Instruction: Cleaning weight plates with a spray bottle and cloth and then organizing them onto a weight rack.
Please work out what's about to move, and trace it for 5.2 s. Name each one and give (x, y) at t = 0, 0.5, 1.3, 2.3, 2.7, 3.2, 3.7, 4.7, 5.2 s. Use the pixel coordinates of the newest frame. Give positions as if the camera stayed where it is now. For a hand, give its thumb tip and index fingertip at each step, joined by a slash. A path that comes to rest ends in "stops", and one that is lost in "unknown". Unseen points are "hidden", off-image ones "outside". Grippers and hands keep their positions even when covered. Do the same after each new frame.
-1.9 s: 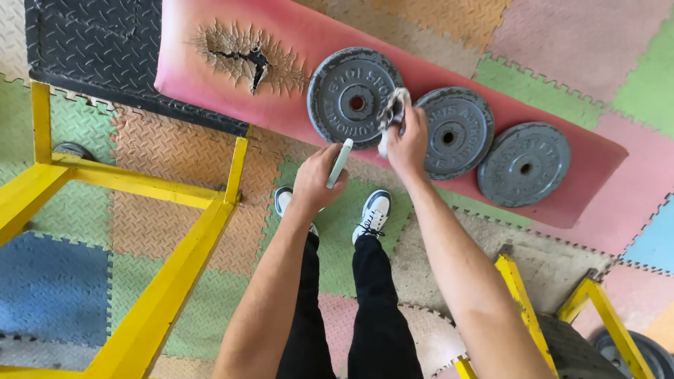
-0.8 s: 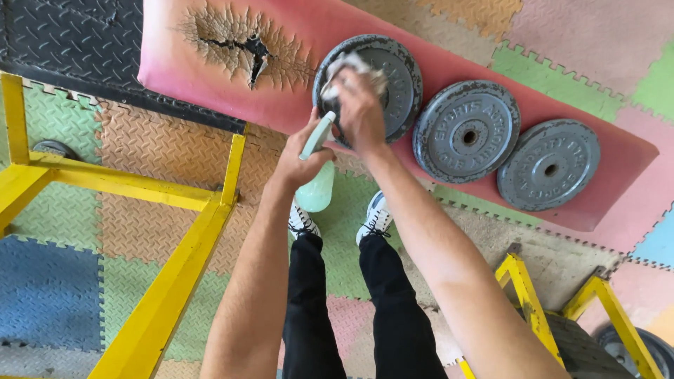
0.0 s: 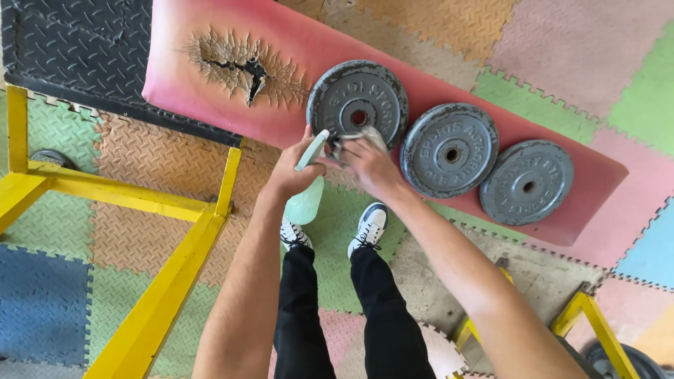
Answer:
pale green spray bottle: (305, 186) (322, 190) (324, 183) (315, 183) (323, 183) (306, 168) (311, 169) (307, 176) (327, 183)
dirty white cloth: (358, 142) (388, 121) (398, 144) (382, 159) (401, 105) (338, 88) (388, 72) (342, 106) (391, 142)
left hand: (319, 168)/(327, 148) (335, 170)/(339, 148) (340, 167)/(345, 138) (327, 165)/(329, 140) (335, 164)/(334, 148) (311, 161)/(314, 134) (318, 162)/(321, 139) (317, 158)/(316, 129) (336, 177)/(339, 145)
right hand: (345, 168)/(344, 158) (387, 96)/(405, 83) (391, 115)/(407, 110) (349, 156)/(351, 152) (391, 108)/(402, 93) (310, 117)/(319, 82) (370, 91)/(374, 63) (310, 147)/(315, 105) (396, 149)/(393, 135)

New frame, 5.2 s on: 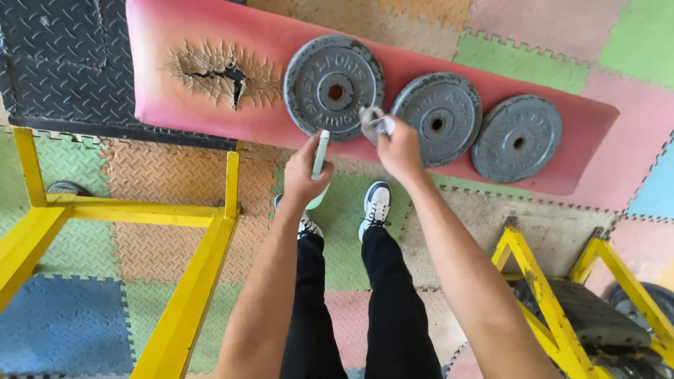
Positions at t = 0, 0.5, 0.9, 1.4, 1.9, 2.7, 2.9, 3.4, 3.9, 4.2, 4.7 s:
pale green spray bottle: (319, 172) (394, 195) (422, 197) (421, 191) (403, 200) (417, 193) (419, 195) (420, 191) (422, 180) (417, 178) (394, 180)
dirty white cloth: (374, 123) (483, 125) (483, 128) (472, 100) (461, 141) (462, 144) (455, 97) (456, 151) (463, 137) (474, 133) (477, 160)
gray weight plate: (436, 121) (436, 121) (436, 121) (436, 121) (436, 121) (436, 121) (436, 121) (436, 121) (436, 122) (439, 123) (434, 137)
left hand: (327, 164)/(324, 134) (406, 186)/(411, 165) (435, 181)/(434, 167) (427, 185)/(433, 161) (409, 195)/(416, 173) (420, 184)/(422, 161) (422, 187)/(424, 165) (424, 182)/(427, 162) (425, 158)/(411, 118) (421, 155)/(410, 116) (404, 152)/(400, 125)
right hand: (379, 129)/(375, 116) (480, 139)/(489, 114) (482, 137)/(479, 128) (439, 112)/(462, 87) (450, 170)/(448, 142) (467, 147)/(456, 141) (456, 113)/(450, 91) (453, 169)/(444, 156) (458, 121)/(466, 118) (473, 119)/(479, 120) (466, 138)/(468, 135)

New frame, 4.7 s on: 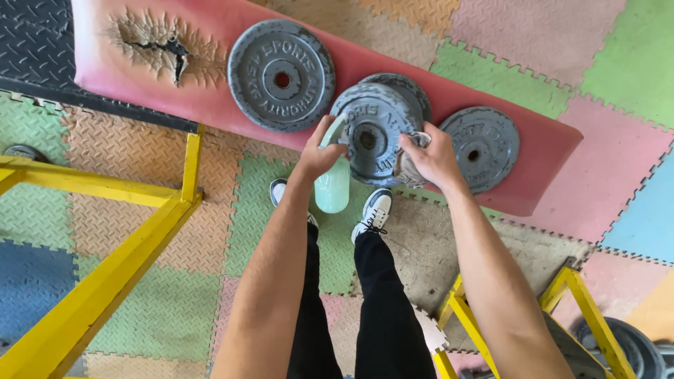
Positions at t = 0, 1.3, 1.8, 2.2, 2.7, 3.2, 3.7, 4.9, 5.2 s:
pale green spray bottle: (332, 176) (221, 169) (229, 161) (233, 163) (242, 152) (237, 143) (256, 141) (237, 151) (237, 154)
dirty white cloth: (411, 163) (311, 123) (295, 127) (295, 132) (274, 147) (292, 160) (305, 159) (290, 57) (297, 119)
gray weight plate: (372, 135) (282, 74) (279, 74) (277, 75) (283, 76) stops
left hand: (343, 148)/(343, 120) (233, 146)/(238, 98) (236, 129)/(243, 104) (240, 130)/(246, 110) (249, 148)/(246, 127) (247, 136)/(243, 115) (262, 141)/(259, 119) (244, 150)/(244, 124) (244, 152)/(243, 125)
right hand: (400, 138)/(405, 137) (267, 118)/(268, 119) (249, 124)/(255, 118) (249, 136)/(256, 113) (280, 148)/(274, 140) (284, 145)/(268, 138) (312, 145)/(306, 127) (283, 81)/(279, 53) (305, 133)/(287, 127)

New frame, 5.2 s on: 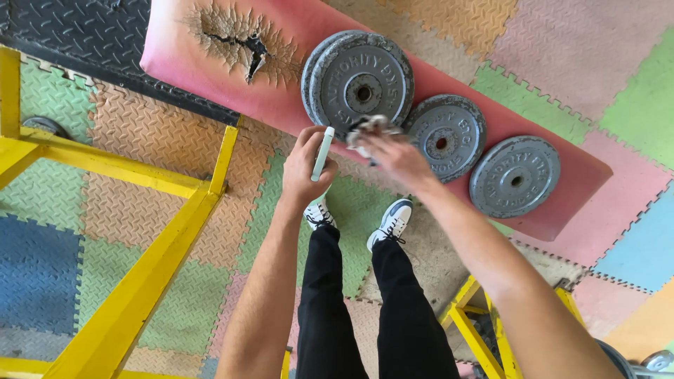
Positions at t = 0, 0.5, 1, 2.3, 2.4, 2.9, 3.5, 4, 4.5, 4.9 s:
pale green spray bottle: (321, 165) (324, 173) (371, 181) (410, 208) (411, 208) (404, 209) (408, 203) (403, 203) (410, 205) (409, 204)
dirty white cloth: (370, 134) (343, 76) (431, 135) (466, 161) (472, 154) (442, 131) (471, 146) (480, 154) (496, 149) (487, 164)
chipped gray weight plate: (441, 140) (441, 140) (441, 140) (441, 140) (441, 140) (441, 140) (442, 141) (440, 146) (469, 131) (460, 129)
left hand: (328, 164)/(331, 138) (328, 162)/(330, 139) (380, 180)/(384, 155) (416, 206)/(421, 182) (417, 206)/(422, 182) (410, 207)/(415, 181) (420, 185)/(418, 155) (417, 184)/(418, 158) (424, 189)/(430, 156) (420, 188)/(421, 159)
right hand: (375, 148)/(359, 141) (344, 107)/(324, 88) (445, 147)/(444, 129) (459, 175)/(450, 168) (468, 166)/(457, 158) (429, 138)/(438, 117) (470, 131)/(485, 124) (471, 136)/(480, 135) (488, 135)/(510, 135) (464, 154)/(467, 154)

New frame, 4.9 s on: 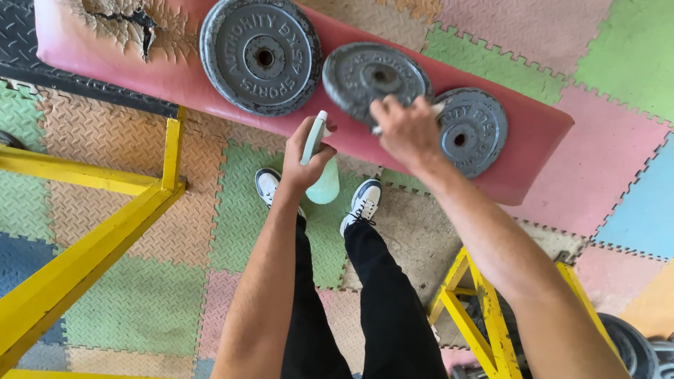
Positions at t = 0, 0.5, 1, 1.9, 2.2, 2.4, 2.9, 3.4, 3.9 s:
pale green spray bottle: (321, 168) (315, 175) (341, 175) (330, 179) (330, 178) (321, 177) (377, 185) (435, 204) (425, 201)
dirty white cloth: (405, 118) (397, 145) (425, 93) (407, 112) (393, 71) (347, 104) (438, 139) (523, 134) (452, 124)
chipped gray weight plate: (377, 84) (367, 97) stops
left hand: (330, 150)/(328, 118) (323, 158)/(330, 136) (356, 152)/(356, 144) (343, 165)/(348, 146) (341, 165)/(347, 145) (327, 163)/(333, 147) (389, 177)/(396, 159) (453, 193)/(455, 181) (438, 194)/(443, 174)
right hand: (380, 110)/(382, 109) (361, 145)/(362, 144) (408, 102)/(414, 88) (404, 132)/(389, 114) (374, 81)/(373, 55) (346, 123)/(327, 99) (445, 160)/(430, 137) (524, 144)/(520, 141) (426, 147)/(437, 121)

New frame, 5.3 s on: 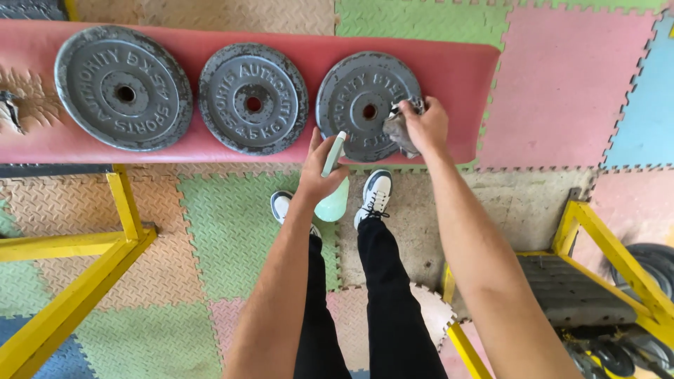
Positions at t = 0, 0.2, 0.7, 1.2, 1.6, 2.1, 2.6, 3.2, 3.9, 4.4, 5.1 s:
pale green spray bottle: (332, 184) (342, 183) (345, 178) (354, 180) (332, 181) (315, 180) (355, 184) (345, 188) (348, 192) (342, 200) (410, 167)
dirty white cloth: (401, 126) (403, 123) (415, 140) (427, 133) (383, 141) (382, 151) (424, 105) (361, 113) (362, 120) (401, 70) (444, 120)
thinner gray weight plate: (369, 108) (366, 109) (369, 122) (408, 92) (396, 87) (380, 103) stops
left hand: (343, 170)/(342, 136) (350, 162)/(346, 134) (352, 157)/(346, 137) (368, 161)/(372, 139) (345, 165)/(347, 138) (324, 165)/(326, 141) (368, 165)/(371, 149) (355, 176)/(357, 154) (360, 178)/(361, 157) (350, 189)/(354, 169) (417, 159)/(417, 123)
right hand: (402, 103)/(416, 104) (400, 99)/(413, 106) (406, 114)/(407, 124) (426, 97)/(443, 107) (376, 131)/(388, 115) (342, 156)/(346, 135) (421, 92)/(426, 91) (353, 147)/(345, 115) (356, 148)/(345, 134) (384, 91)/(380, 63) (450, 141)/(439, 117)

